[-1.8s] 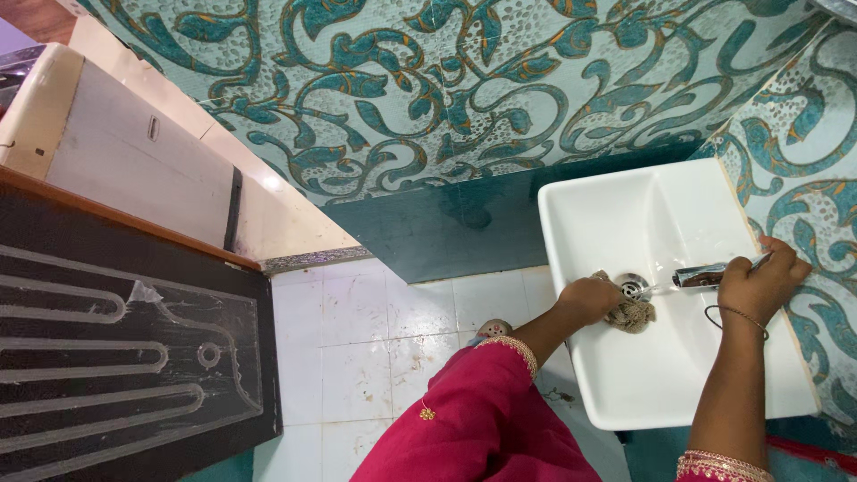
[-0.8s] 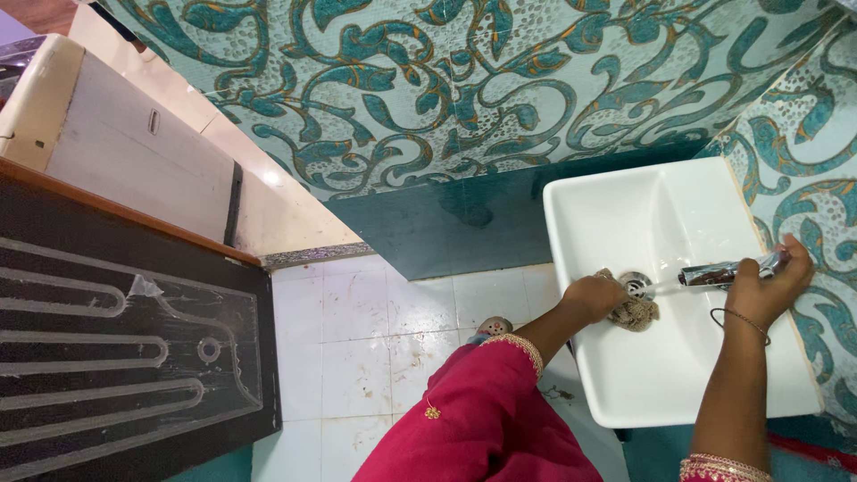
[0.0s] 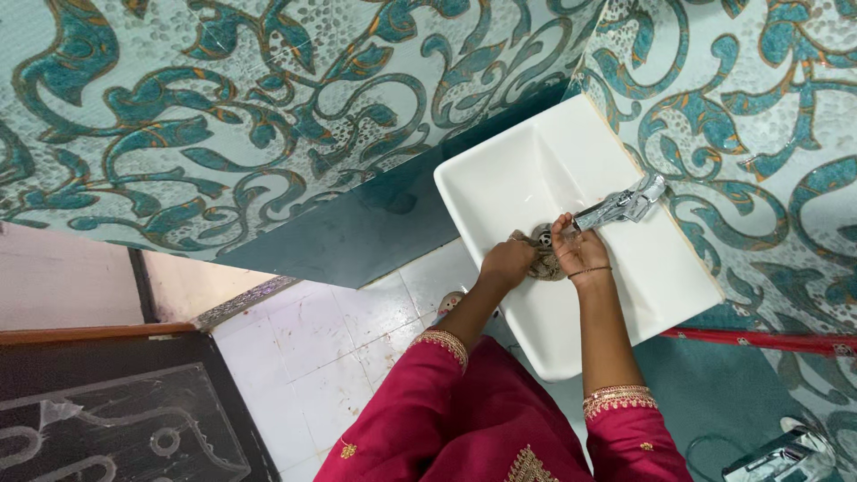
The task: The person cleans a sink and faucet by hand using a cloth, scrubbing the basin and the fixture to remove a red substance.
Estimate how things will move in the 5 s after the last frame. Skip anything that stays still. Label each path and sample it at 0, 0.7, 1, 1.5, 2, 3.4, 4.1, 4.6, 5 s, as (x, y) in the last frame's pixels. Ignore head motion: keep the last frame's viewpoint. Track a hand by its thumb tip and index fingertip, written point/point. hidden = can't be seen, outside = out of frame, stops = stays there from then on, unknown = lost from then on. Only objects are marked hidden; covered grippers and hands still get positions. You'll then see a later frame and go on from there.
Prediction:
brown cleaning cloth: (541, 258) (535, 258) (533, 261) (538, 268) (545, 245) (634, 242) (566, 241) (530, 256) (525, 209)
left hand: (520, 261)/(524, 263) (522, 261)/(530, 256) (534, 264)/(533, 245) (538, 246)/(546, 233) (530, 241)/(535, 227) (504, 241)/(492, 250) (502, 236)/(491, 248) (506, 233)/(498, 241) (459, 216)/(429, 195)
right hand: (579, 218)/(572, 218) (557, 227)/(552, 230) (546, 244)/(532, 246) (564, 256)/(555, 251) (569, 235)/(549, 225) (641, 248)/(644, 224) (559, 261)/(549, 235) (515, 275)/(517, 251) (506, 230)/(521, 199)

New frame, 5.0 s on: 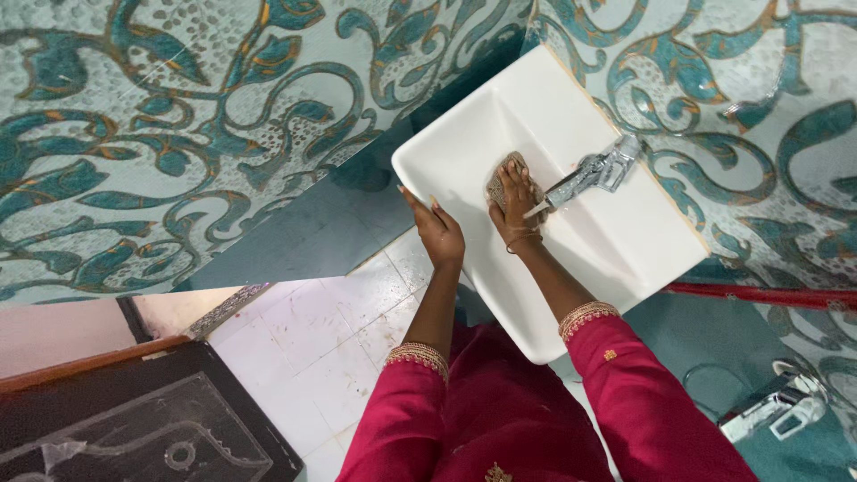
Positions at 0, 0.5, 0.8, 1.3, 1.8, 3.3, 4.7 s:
brown cleaning cloth: (508, 179) (464, 153) (522, 153) (524, 239) (507, 167) (608, 281) (504, 116)
left hand: (434, 204)/(397, 187) (457, 186)/(423, 172) (441, 184)/(407, 169) (434, 190)/(400, 177) (432, 198)/(398, 182) stops
right hand: (491, 205)/(502, 169) (458, 175)/(447, 152) (501, 182)/(499, 152) (523, 266)/(506, 245) (491, 187)/(497, 152) (602, 297)/(603, 271) (488, 146)/(474, 109)

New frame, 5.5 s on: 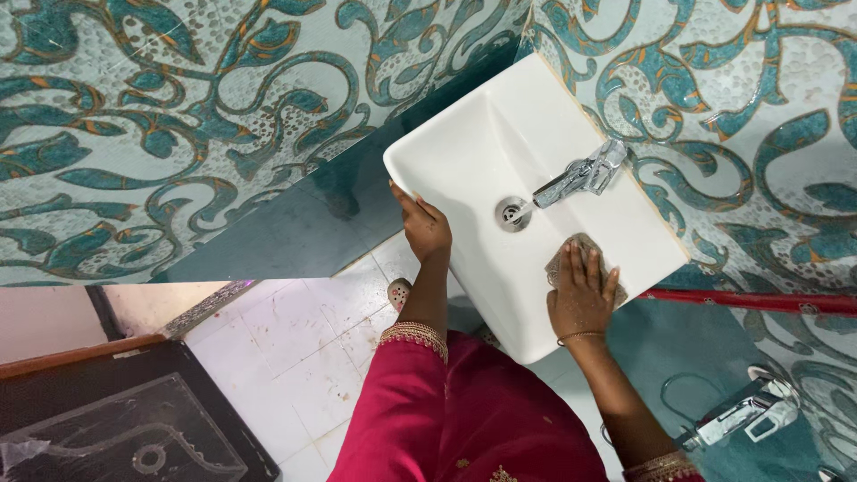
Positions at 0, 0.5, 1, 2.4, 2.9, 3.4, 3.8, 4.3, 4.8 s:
brown cleaning cloth: (577, 264) (505, 177) (488, 266) (461, 212) (509, 181) (451, 150) (502, 168) (488, 130) (489, 84)
right hand: (555, 289)/(567, 246) (496, 205)/(488, 178) (497, 273)/(466, 250) (459, 231)/(449, 199) (493, 208)/(497, 172) (453, 178)/(433, 150) (483, 195)/(494, 154) (479, 161)/(475, 121) (480, 117)/(476, 85)

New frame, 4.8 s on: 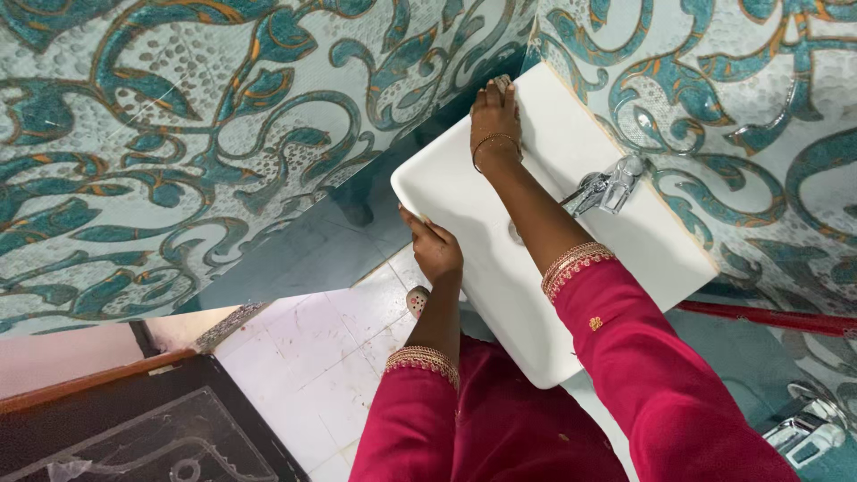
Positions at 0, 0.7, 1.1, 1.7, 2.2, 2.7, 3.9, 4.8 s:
brown cleaning cloth: (499, 91) (606, 153) (621, 174) (564, 252) (685, 249) (636, 198) (528, 238) (399, 177)
left hand: (429, 221)/(395, 203) (425, 223)/(393, 206) (425, 222)/(393, 205) (427, 220)/(396, 203) (426, 216)/(395, 201) (425, 219)/(394, 203) (432, 225)/(394, 195) (377, 188)/(397, 168)
right hand: (491, 126)/(485, 92) (590, 154)/(603, 157) (646, 152)/(629, 179) (550, 255)/(541, 245) (655, 266)/(671, 238) (622, 213)/(634, 185) (521, 262)/(531, 238) (388, 210)/(380, 194)

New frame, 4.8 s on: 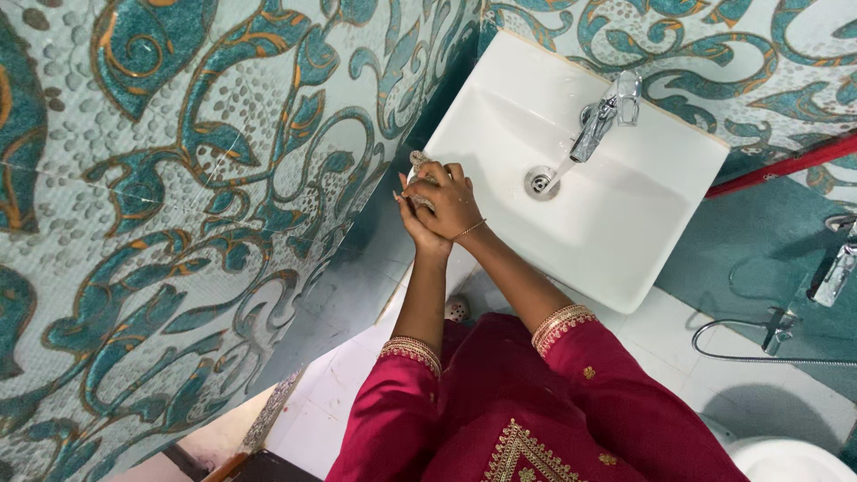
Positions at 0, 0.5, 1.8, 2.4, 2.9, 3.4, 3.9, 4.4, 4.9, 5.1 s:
brown cleaning cloth: (422, 174) (555, 246) (590, 196) (455, 154) (452, 119) (559, 58) (564, 75) (581, 96) (655, 143) (655, 141)
left hand: (397, 197)/(406, 173) (444, 173)/(416, 164) (431, 178)/(416, 169) (413, 177)/(405, 169) stops
right hand: (423, 208)/(411, 196) (540, 269)/(536, 250) (568, 228)/(570, 200) (462, 198)/(448, 155) (460, 147)/(438, 133) (590, 32)/(587, 15) (513, 92)/(526, 66) (567, 87)/(571, 85) (652, 160)/(661, 155) (628, 164)/(648, 140)

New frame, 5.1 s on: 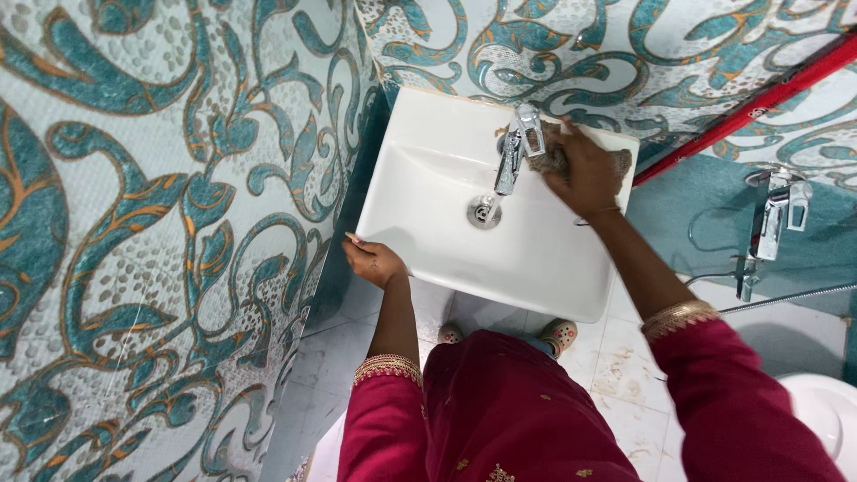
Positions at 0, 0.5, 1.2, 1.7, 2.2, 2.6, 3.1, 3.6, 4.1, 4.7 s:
brown cleaning cloth: (560, 155) (522, 180) (396, 116) (463, 188) (494, 250) (546, 215) stops
left hand: (354, 237)/(357, 237) (355, 237)/(358, 237) (360, 244)/(356, 238) (360, 238)/(359, 235) (364, 241)/(356, 235) (460, 202)/(458, 194) (476, 178)/(490, 183) (519, 152)/(525, 146) (450, 200)/(466, 186) (511, 174)/(533, 165)
right hand: (549, 172)/(560, 145) (507, 192)/(512, 165) (407, 154)/(395, 121) (475, 178)/(468, 158) (503, 247)/(497, 237) (499, 189)/(490, 192) (497, 184)/(489, 185) (549, 118)/(540, 117) (497, 174)/(482, 178) (556, 150)/(552, 161)

